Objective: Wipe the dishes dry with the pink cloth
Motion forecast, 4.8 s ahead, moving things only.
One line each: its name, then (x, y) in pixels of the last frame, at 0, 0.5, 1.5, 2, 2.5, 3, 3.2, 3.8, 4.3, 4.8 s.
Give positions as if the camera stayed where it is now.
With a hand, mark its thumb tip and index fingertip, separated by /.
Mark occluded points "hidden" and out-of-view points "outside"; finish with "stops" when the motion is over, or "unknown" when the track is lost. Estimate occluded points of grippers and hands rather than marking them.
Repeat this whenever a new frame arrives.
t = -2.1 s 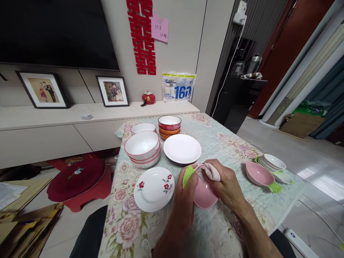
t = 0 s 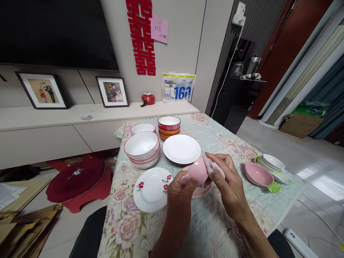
pink strawberry-shaped bowl with green handle: (198, 173) (206, 179) (200, 174) (193, 169) (191, 170) (201, 176) (203, 173) (177, 157) (195, 168) (211, 178)
pale pink cloth: (214, 168) (220, 172) (214, 166) (202, 166) (197, 160) (215, 172) (218, 170) (190, 192) (189, 202) (187, 212)
left hand: (197, 176)/(197, 179) (203, 182)/(207, 187) (197, 175)/(200, 170) (196, 174)/(198, 171) (188, 171)/(196, 170) (203, 178)/(203, 171) (201, 178)/(202, 169) (174, 167)/(174, 164) (194, 182)/(200, 179) (221, 202)/(225, 193)
right hand: (214, 170)/(206, 154) (212, 167)/(208, 164) (214, 165)/(209, 156) (200, 176)/(195, 164) (197, 183)/(188, 176) (211, 172)/(204, 161) (219, 168)/(211, 158) (191, 200)/(196, 176) (191, 230)/(184, 209) (216, 182)/(219, 187)

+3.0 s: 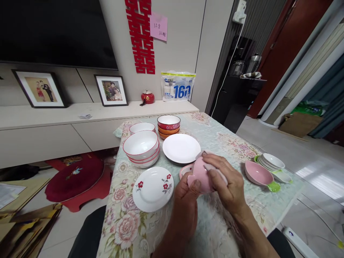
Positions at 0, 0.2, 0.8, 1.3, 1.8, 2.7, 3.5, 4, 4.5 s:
pink strawberry-shaped bowl with green handle: (200, 176) (203, 173) (176, 156) (196, 166) (210, 177) (262, 168) (260, 171) stops
pale pink cloth: (215, 172) (218, 169) (190, 192) (189, 202) (187, 213) stops
left hand: (203, 177)/(203, 170) (201, 177)/(202, 168) (174, 167)/(173, 164) (194, 181)/(200, 179) (221, 202)/(225, 192) (215, 201)/(226, 189) (216, 203)/(229, 190) (217, 203)/(230, 192) (182, 200)/(188, 186)
right hand: (211, 171)/(204, 160) (219, 167)/(211, 157) (191, 200)/(195, 175) (191, 230)/(184, 209) (216, 181)/(218, 186) (264, 165)/(271, 170) (266, 168)/(273, 174) (270, 170)/(271, 174) (248, 191)/(245, 185)

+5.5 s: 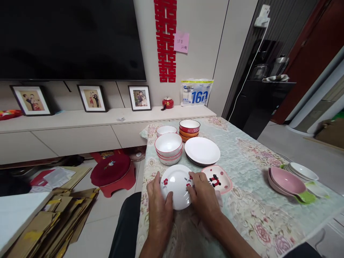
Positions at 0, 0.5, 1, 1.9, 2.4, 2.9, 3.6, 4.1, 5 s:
pale pink cloth: (218, 199) (202, 200) (240, 179) (227, 152) (222, 154) (217, 158) (217, 156) (222, 155) (214, 164)
small white plate with red flowers: (177, 186) (174, 187) (206, 162) (219, 175) (220, 181) (224, 176) (221, 172) (212, 171) (226, 181)
left hand: (167, 191)/(157, 173) (167, 186)/(162, 179) (203, 162)/(194, 151) (223, 186)/(210, 160) (222, 190)/(218, 170) (221, 189)/(220, 178) (224, 184)/(213, 161) (217, 179)/(198, 159) (225, 189)/(221, 180)
right hand: (192, 187)/(188, 174) (204, 219)/(198, 209) (236, 188)/(234, 164) (224, 163)/(221, 153) (218, 168)/(212, 159) (213, 175)/(205, 165) (214, 173)/(207, 164) (219, 168)/(217, 164) (212, 174)/(207, 166)

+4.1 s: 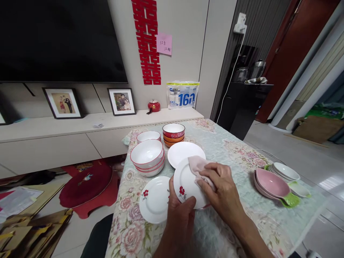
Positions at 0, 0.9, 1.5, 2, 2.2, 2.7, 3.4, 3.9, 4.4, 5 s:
pale pink cloth: (199, 168) (186, 183) (198, 169) (213, 175) (217, 175) (188, 178) (206, 170) (205, 166) (191, 181) (198, 174)
small white plate with red flowers: (193, 183) (209, 196) (203, 202) (200, 194) (211, 200) (204, 194) (204, 194) (209, 199) (206, 194) (207, 200)
left hand: (198, 196)/(179, 170) (207, 207)/(203, 195) (208, 203)/(203, 181) (203, 199)/(196, 177) (208, 211)/(201, 177) (207, 203)/(198, 174) (206, 208)/(195, 173) (211, 217)/(200, 175) (210, 208)/(197, 175) (210, 215)/(197, 175)
right hand: (201, 180)/(199, 175) (193, 189)/(186, 179) (202, 180)/(197, 168) (209, 172)/(206, 168) (212, 173)/(208, 168) (197, 185)/(189, 176) (208, 176)/(207, 177) (209, 174)/(208, 174) (198, 185)/(195, 186) (203, 182)/(201, 185)

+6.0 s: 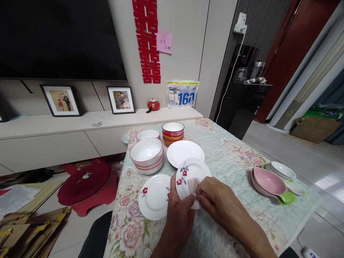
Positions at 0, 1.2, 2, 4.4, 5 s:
pale pink cloth: (193, 186) (208, 170) (198, 169) (192, 184) (205, 181)
small white plate with red flowers: (193, 183) (199, 187) (204, 197) (202, 192) (195, 188)
left hand: (196, 197)/(181, 169) (203, 202)/(187, 170) (207, 207)/(199, 178) (205, 218)/(201, 191) (201, 209)/(196, 179)
right hand: (201, 192)/(203, 199) (208, 174)/(209, 176) (204, 176)/(201, 175) (197, 188)/(194, 193) (211, 182)/(210, 186)

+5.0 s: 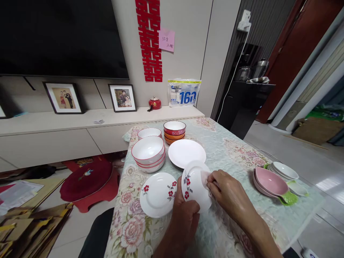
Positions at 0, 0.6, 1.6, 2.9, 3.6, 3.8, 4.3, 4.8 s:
pale pink cloth: (206, 180) (207, 176) (206, 173) (218, 178) (208, 167) (200, 168) (206, 173) (188, 185)
small white plate with red flowers: (197, 187) (199, 187) (196, 186) (203, 189) (204, 190) (203, 190) (204, 189) (189, 180)
left hand: (203, 208)/(198, 178) (201, 208)/(198, 183) (199, 203)/(192, 174) (204, 190)/(193, 173) (205, 188)/(196, 172) (201, 184)/(197, 172) (202, 193)/(196, 183) (179, 175)/(184, 173)
right hand: (213, 181)/(212, 185) (211, 178)/(210, 182) (210, 175)/(209, 178) (214, 167)/(210, 162) (214, 168)/(209, 159) (206, 174)/(200, 168) (209, 175)/(208, 177) (199, 203)/(191, 190)

